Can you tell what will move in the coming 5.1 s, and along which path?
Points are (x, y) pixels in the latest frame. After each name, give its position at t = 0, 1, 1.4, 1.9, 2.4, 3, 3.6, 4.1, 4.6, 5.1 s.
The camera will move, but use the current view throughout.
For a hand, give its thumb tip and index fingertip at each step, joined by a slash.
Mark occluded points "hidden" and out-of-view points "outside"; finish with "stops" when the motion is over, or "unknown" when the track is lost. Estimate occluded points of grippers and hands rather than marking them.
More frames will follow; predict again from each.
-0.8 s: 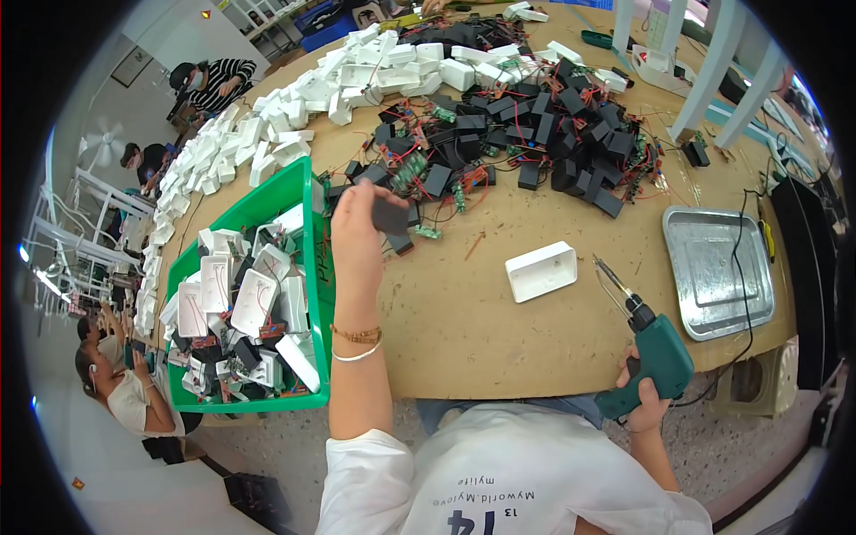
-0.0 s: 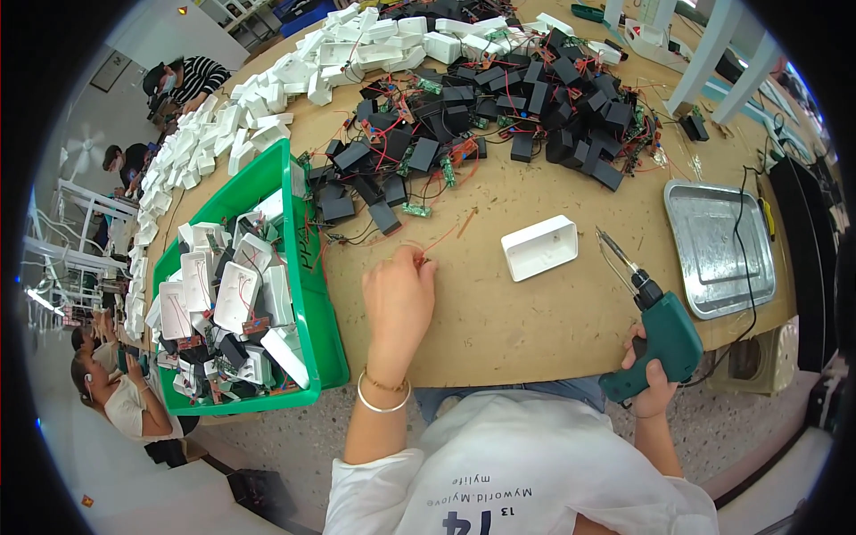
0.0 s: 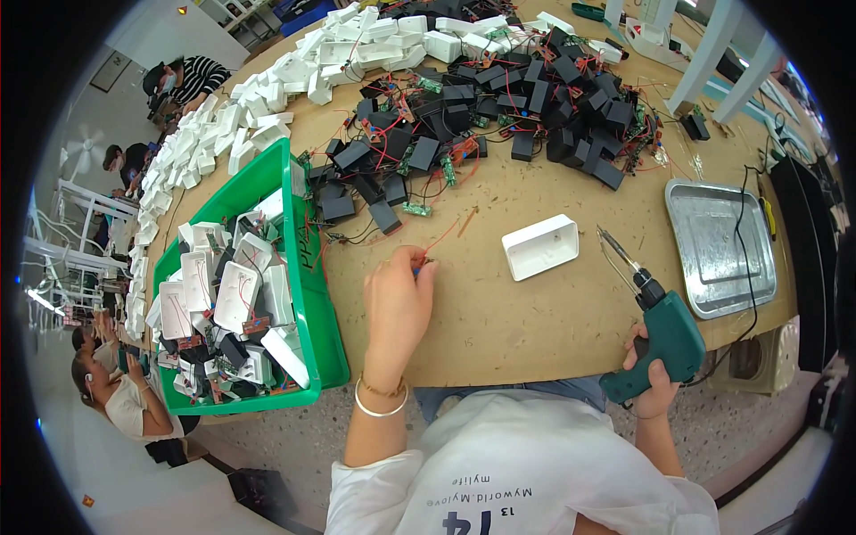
green soldering gun: (670, 330) (644, 294) (650, 289) (681, 310) (652, 346) (640, 338) (637, 334) (638, 332) (644, 331) (645, 332)
black battery module with circuit board and red wires: (417, 265) (506, 339) (517, 344) (464, 278) (468, 276) (466, 277) hidden hidden (466, 278) (466, 277)
left hand: (437, 267)/(419, 256) (538, 334)/(536, 331) (546, 349)/(542, 339) (535, 262)/(528, 260) stops
right hand: (658, 362)/(645, 326) (578, 323)/(579, 322) (582, 316)/(584, 317) (636, 343)/(641, 304) (628, 384)/(622, 343) (613, 373)/(612, 338) (609, 370)/(611, 337) (611, 362)/(612, 340) (621, 365)/(613, 338) (620, 368)/(613, 338)

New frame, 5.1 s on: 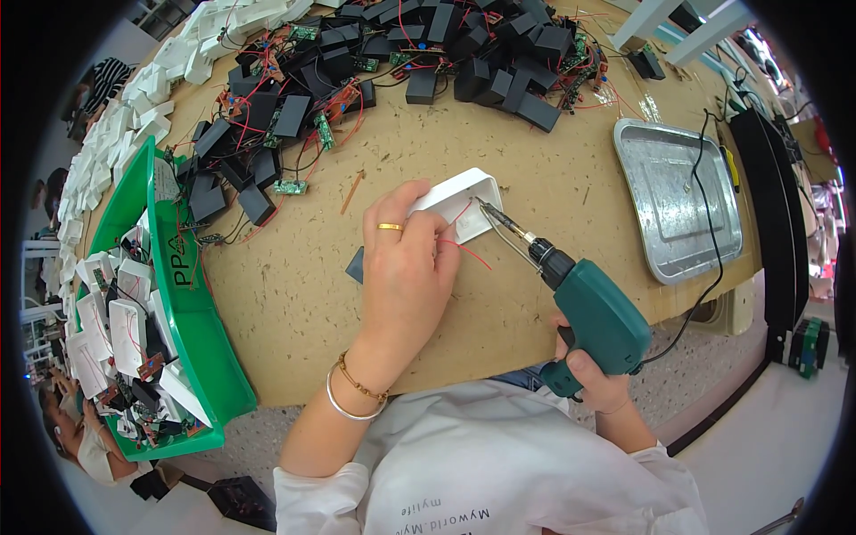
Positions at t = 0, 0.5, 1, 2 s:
left hand: (447, 237)/(437, 232) (457, 250)/(459, 233) (451, 227)/(453, 214) (449, 219)/(447, 218)
right hand: (569, 360)/(556, 316) (569, 358)/(558, 312) (565, 360)/(556, 315) (553, 360)/(557, 342)

